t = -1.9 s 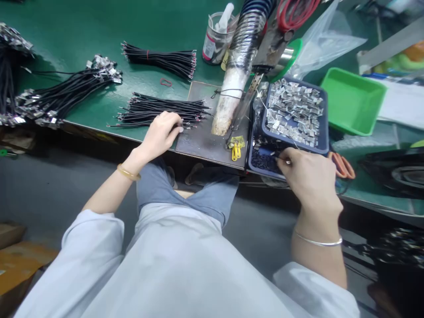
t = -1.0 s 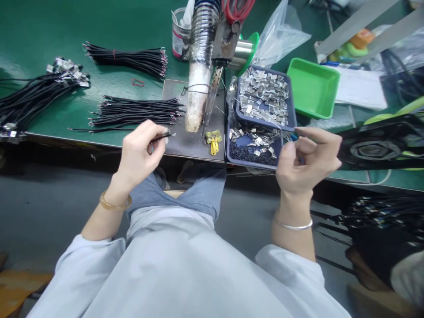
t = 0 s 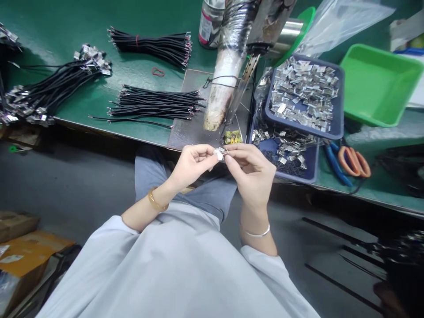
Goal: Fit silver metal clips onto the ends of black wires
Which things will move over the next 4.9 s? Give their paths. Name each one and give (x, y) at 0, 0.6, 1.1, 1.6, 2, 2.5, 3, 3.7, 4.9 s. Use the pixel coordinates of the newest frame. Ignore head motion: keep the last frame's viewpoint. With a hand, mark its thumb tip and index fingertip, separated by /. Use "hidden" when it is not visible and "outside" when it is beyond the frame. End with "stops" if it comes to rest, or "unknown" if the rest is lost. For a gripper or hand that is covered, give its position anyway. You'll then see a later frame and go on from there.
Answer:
short black wire: (205, 156) (204, 159) (200, 155) (202, 148) (203, 144) (202, 145) (203, 149) (203, 143) (203, 144)
silver metal clip: (223, 152) (221, 154) (223, 152) (221, 143) (224, 140) (223, 141) stops
left hand: (235, 157)/(216, 163) (231, 165)/(219, 168) (226, 155)/(216, 156) (228, 146)/(215, 153) (222, 143)/(215, 150) (217, 145)/(217, 151) stops

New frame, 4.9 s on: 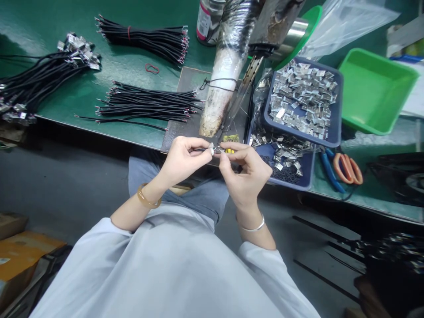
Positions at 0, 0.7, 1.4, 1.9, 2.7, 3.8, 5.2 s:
short black wire: (198, 150) (198, 153) (194, 167) (192, 177) (197, 175) stops
silver metal clip: (217, 150) (217, 153) (218, 167) (213, 174) (221, 180) (222, 158) (222, 161)
thin silver solder wire: hidden hidden hidden (258, 141) (265, 121) (240, 138) (239, 139)
left hand: (214, 153)/(215, 159) (213, 154)/(215, 160) (218, 169)/(209, 167) (207, 180)/(206, 181) (222, 184)/(210, 178) (212, 167)/(208, 175) (211, 168)/(207, 176)
right hand: (221, 154)/(222, 162) (217, 155)/(219, 165) (234, 171)/(231, 175) (256, 163)/(248, 166) (260, 145)/(258, 146) (230, 159)/(229, 160) (224, 162)/(222, 160)

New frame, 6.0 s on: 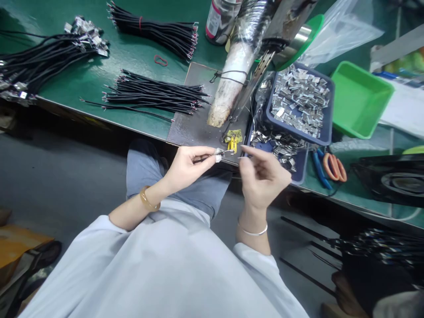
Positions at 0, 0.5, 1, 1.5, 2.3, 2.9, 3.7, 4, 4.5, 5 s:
short black wire: (203, 158) (204, 147) (206, 143) (205, 147) (223, 173) (185, 152) (200, 160) (197, 160) (195, 158) (203, 155)
silver metal clip: (221, 153) (222, 146) (223, 140) (223, 147) hidden hidden hidden hidden hidden hidden
silver metal clip: hidden hidden hidden hidden hidden hidden hidden (289, 118) (260, 132) (222, 151)
thin silver solder wire: (244, 158) hidden hidden hidden (250, 137) (302, 140) (279, 96) (272, 93) (262, 107) (248, 128)
left hand: (222, 158)/(221, 160) (218, 146)/(221, 150) (219, 140)/(221, 145) (216, 146)/(219, 151) (236, 222)/(226, 217) (210, 153)/(201, 149) (221, 167)/(216, 161) (220, 167)/(214, 162) (219, 163)/(210, 163) (230, 159)/(216, 159)
right hand: (241, 157)/(241, 150) (227, 151)/(228, 155) (228, 143)/(229, 148) (230, 150)/(232, 156) (221, 169)/(228, 179) (321, 159)/(329, 153) (297, 114)/(298, 113) (295, 114)/(293, 115) (323, 107)/(329, 106) (226, 154)/(222, 155)

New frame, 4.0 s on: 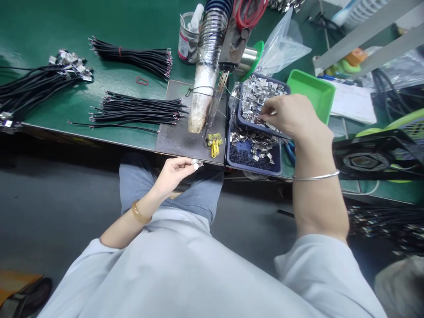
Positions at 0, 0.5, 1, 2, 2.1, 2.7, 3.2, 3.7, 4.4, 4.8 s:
short black wire: (185, 165) (182, 164) (188, 160) (188, 161) (187, 161) (186, 152) (189, 145) (188, 147) (190, 148) (190, 152)
silver metal clip: (259, 119) (236, 134) (205, 154) (208, 152) (216, 150) (205, 148) (209, 141) (208, 142) (206, 144) (206, 148)
thin silver solder wire: (241, 101) (234, 113) (223, 132) (225, 133) (225, 131) (226, 131) hidden hidden hidden hidden
left hand: (206, 168)/(200, 165) (203, 166)/(197, 166) (211, 160)/(201, 162) (211, 158)/(201, 163) (209, 159)/(201, 160) (209, 149)/(202, 154) (207, 143)/(205, 147) (203, 147)/(204, 149) (200, 147)/(206, 149) (200, 153)/(205, 154)
right hand: (263, 116)/(262, 117) (282, 108)/(285, 108) (209, 157)/(206, 158) (211, 160)/(206, 157) (220, 161)/(215, 156) (209, 156)/(209, 159) (209, 150)/(207, 155) (208, 152)/(209, 158) (206, 148)/(208, 151) (210, 152)/(213, 154)

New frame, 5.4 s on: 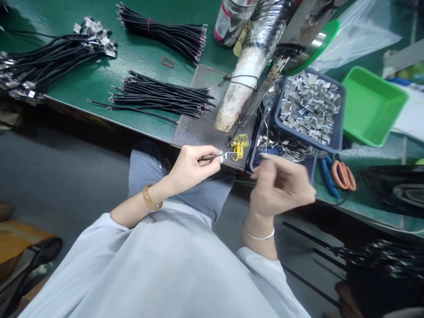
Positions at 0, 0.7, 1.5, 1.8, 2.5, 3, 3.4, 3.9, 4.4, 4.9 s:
short black wire: (208, 159) (211, 152) (214, 148) (213, 148) (214, 151) (148, 131) hidden hidden hidden hidden
short black wire: (134, 110) (134, 110) (134, 110) (134, 110) (134, 110) (134, 110) (134, 110) (132, 109) (176, 144) (205, 160)
silver metal clip: (227, 156) (226, 146) (230, 144) (229, 144) (229, 146) (168, 124) hidden hidden hidden hidden
thin silver solder wire: (246, 185) (249, 156) (253, 126) (252, 126) (253, 127) (273, 121) (288, 117) (285, 110) (288, 105) (280, 105)
left hand: (220, 159)/(222, 164) (221, 147)/(223, 152) (223, 143)/(226, 147) (222, 143)/(225, 147) (222, 145)/(225, 148) (163, 125)/(166, 128) unknown
right hand: (261, 159)/(262, 155) (229, 153)/(228, 156) stops

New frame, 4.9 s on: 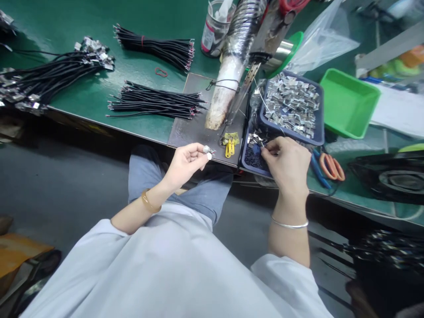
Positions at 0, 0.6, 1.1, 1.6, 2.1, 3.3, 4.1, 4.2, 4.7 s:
short black wire: (197, 156) (197, 156) (202, 154) (206, 158) (202, 159) (204, 141) (202, 146) (202, 144) (205, 150)
silver metal clip: (261, 144) (274, 150) (235, 152) (222, 153) (232, 152) (226, 136) (222, 143) (220, 142) (219, 148)
thin silver solder wire: (264, 105) (269, 100) (252, 124) (241, 126) (248, 125) hidden hidden hidden hidden
left hand: (219, 157)/(208, 157) (216, 156)/(215, 149) (226, 153)/(214, 157) (233, 161)/(213, 169) (226, 161)/(215, 164) (219, 140)/(218, 144) (219, 148)/(219, 151) (220, 146)/(217, 150) (212, 150)/(215, 154)
right hand: (263, 150)/(266, 152) (280, 145)/(282, 152) (237, 156)/(233, 158) (221, 160)/(219, 160) (240, 159)/(238, 154) (221, 148)/(218, 151) (225, 148)/(225, 152) (224, 148)/(225, 154) (221, 149)/(226, 156)

